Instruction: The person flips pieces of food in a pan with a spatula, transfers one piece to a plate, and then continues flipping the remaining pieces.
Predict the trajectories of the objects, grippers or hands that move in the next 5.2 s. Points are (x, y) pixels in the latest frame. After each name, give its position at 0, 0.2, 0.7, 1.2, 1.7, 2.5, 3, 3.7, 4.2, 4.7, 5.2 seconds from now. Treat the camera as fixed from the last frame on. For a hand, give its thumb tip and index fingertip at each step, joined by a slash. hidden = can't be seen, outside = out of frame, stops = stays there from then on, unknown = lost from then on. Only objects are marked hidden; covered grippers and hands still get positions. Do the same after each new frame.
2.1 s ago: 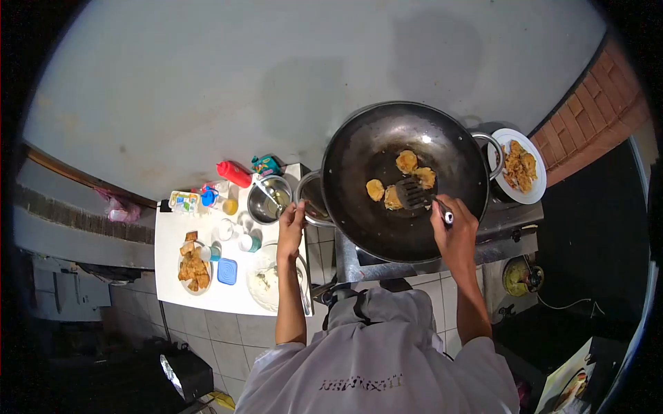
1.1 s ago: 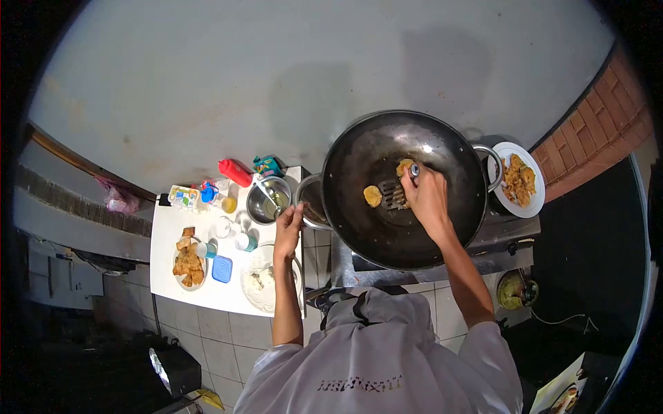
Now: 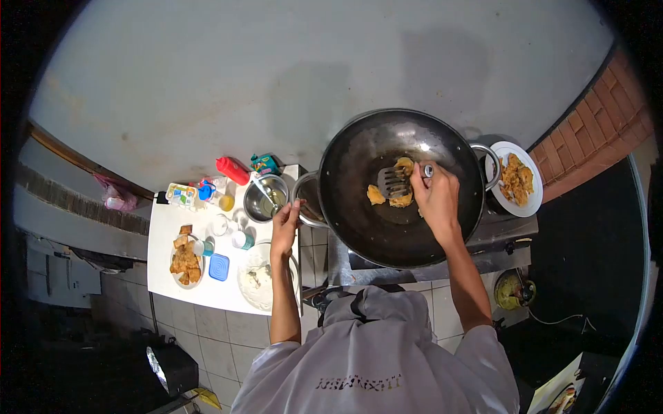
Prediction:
slotted metal spatula: (404, 179) (400, 187) (400, 190) (403, 188) (407, 188) (415, 180) (398, 173) (397, 194) (401, 204) (403, 194) (400, 200)
small oval fritter: (375, 195) (375, 195) (375, 195) (375, 195) (375, 195) (375, 195) (375, 195) (377, 218) (376, 217) (384, 209) (382, 208)
right hand: (418, 165)/(422, 168) (413, 167)/(417, 173) (420, 171)/(424, 179) (416, 172)/(420, 179) (421, 171)/(426, 177) (437, 165)/(440, 175) (406, 167)/(410, 164) (415, 190)/(418, 184) (419, 201)/(422, 195) (417, 190)/(421, 186) (417, 190)/(419, 194)

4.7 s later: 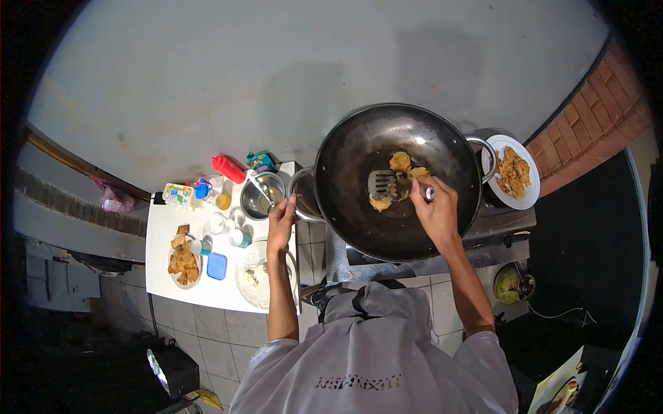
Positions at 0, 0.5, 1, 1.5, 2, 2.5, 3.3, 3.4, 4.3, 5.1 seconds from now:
slotted metal spatula: (399, 186) (396, 193) (461, 185) (451, 153) (429, 149) (414, 145) (390, 165) (392, 170) (386, 170) (397, 160)
round golden fritter: (400, 161) (400, 161) (400, 161) (400, 161) (400, 161) (375, 166) (367, 185) (367, 184) (373, 177) (366, 184)
right hand: (413, 183)/(417, 179) (413, 182)/(416, 187) (483, 181)/(485, 181) (462, 139)/(465, 143) (438, 130)/(443, 137) (423, 119)/(429, 129) (400, 145)/(405, 150) (398, 149)/(404, 155) (393, 154)/(399, 156) (409, 135)/(416, 144)

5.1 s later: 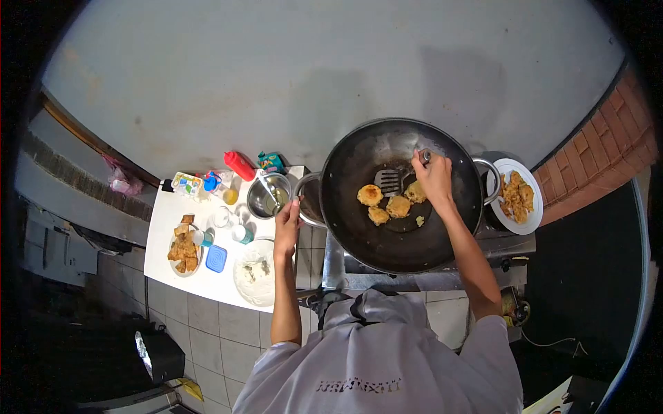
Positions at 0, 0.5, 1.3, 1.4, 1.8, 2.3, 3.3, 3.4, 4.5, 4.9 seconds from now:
slotted metal spatula: (402, 174) (398, 186) (388, 199) (389, 203) (392, 223) (389, 228) (391, 259) (392, 261) (399, 261) (413, 254)
round golden fritter: (370, 195) (363, 207) (365, 213) (364, 216) (364, 229) (357, 231) (367, 244) (367, 245) (371, 246) (377, 247)
right hand: (416, 151)/(423, 161) (411, 163)/(417, 172) (403, 176)/(407, 186) (407, 177)/(412, 187) (415, 215)/(418, 215) (415, 230)/(416, 230) (411, 291)/(409, 281) (409, 296)/(409, 286) (418, 287)/(417, 281) (448, 246)/(438, 255)

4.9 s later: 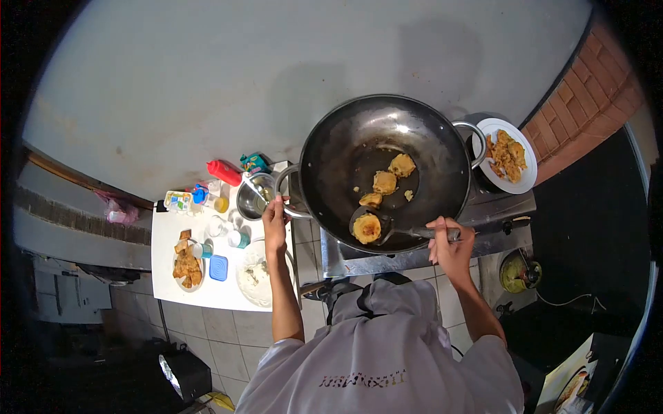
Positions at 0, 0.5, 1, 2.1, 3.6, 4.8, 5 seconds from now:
slotted metal spatula: (402, 231) (467, 203) (541, 180) (553, 135) (390, 162) (378, 169) (377, 167)
round golden fritter: (367, 229) (423, 193) (513, 167) (509, 150) stops
round golden fritter: (384, 183) (384, 183) (384, 183) (384, 183) (358, 173) (341, 171) (338, 169)
right hand: (437, 216)/(428, 228) (513, 193)/(498, 203) (577, 176)/(565, 184) (584, 149)/(574, 147) (407, 130)/(415, 145) (398, 135)/(401, 152) (399, 134)/(398, 148)

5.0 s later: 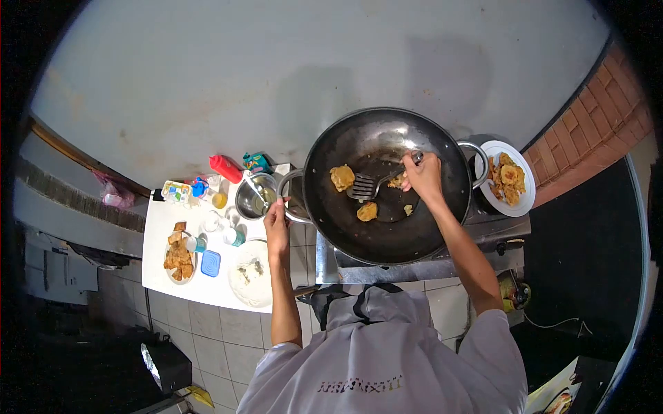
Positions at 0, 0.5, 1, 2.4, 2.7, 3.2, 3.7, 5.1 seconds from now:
slotted metal spatula: (381, 180) (382, 172) (381, 161) (404, 179) (398, 180) (393, 173) (384, 180) (420, 164)
round golden fritter: (396, 181) (396, 181) (396, 181) (396, 181) (396, 181) (396, 181) (396, 181) (381, 160)
round golden fritter: (342, 178) (337, 174) (368, 185) (368, 185) (361, 185) (358, 188) (365, 187) (363, 185)
right hand: (405, 150)/(403, 163) (410, 143)/(411, 162) (404, 138)/(401, 152) (414, 161)/(418, 167) (413, 153)/(415, 162) (418, 149)/(420, 166) (408, 154)/(409, 168) (442, 135)/(445, 150)

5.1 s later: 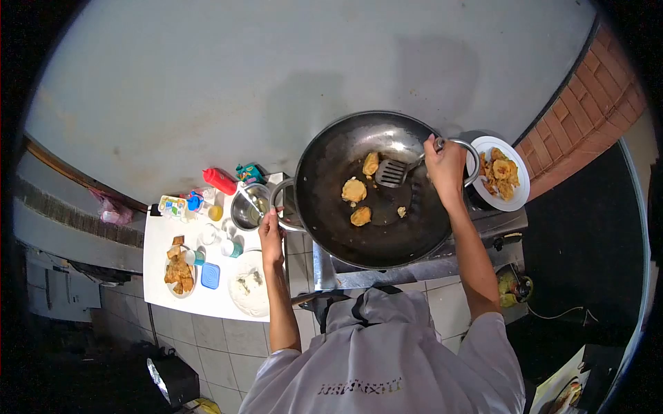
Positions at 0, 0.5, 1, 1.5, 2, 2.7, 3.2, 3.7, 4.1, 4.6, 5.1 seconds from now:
slotted metal spatula: (409, 166) (378, 144) (395, 160) (404, 162) (403, 166) (380, 191) (392, 210) (410, 203) (411, 195) (390, 190) (389, 203)
small oval fritter: (360, 216) (360, 216) (360, 216) (360, 216) (360, 216) (360, 216) (377, 230) (383, 236) (370, 210) (372, 208) (371, 223)
round golden fritter: (371, 164) (359, 166) (382, 171) stops
right hand: (430, 135)/(434, 150) (395, 121)/(398, 134) (403, 126)/(411, 138) (425, 131)/(428, 147) (427, 136)/(430, 152) (405, 196)/(402, 186) (407, 209)/(404, 198) (435, 205)/(433, 197) (440, 203)/(438, 194) (405, 202)/(404, 190) (407, 212)/(405, 201)

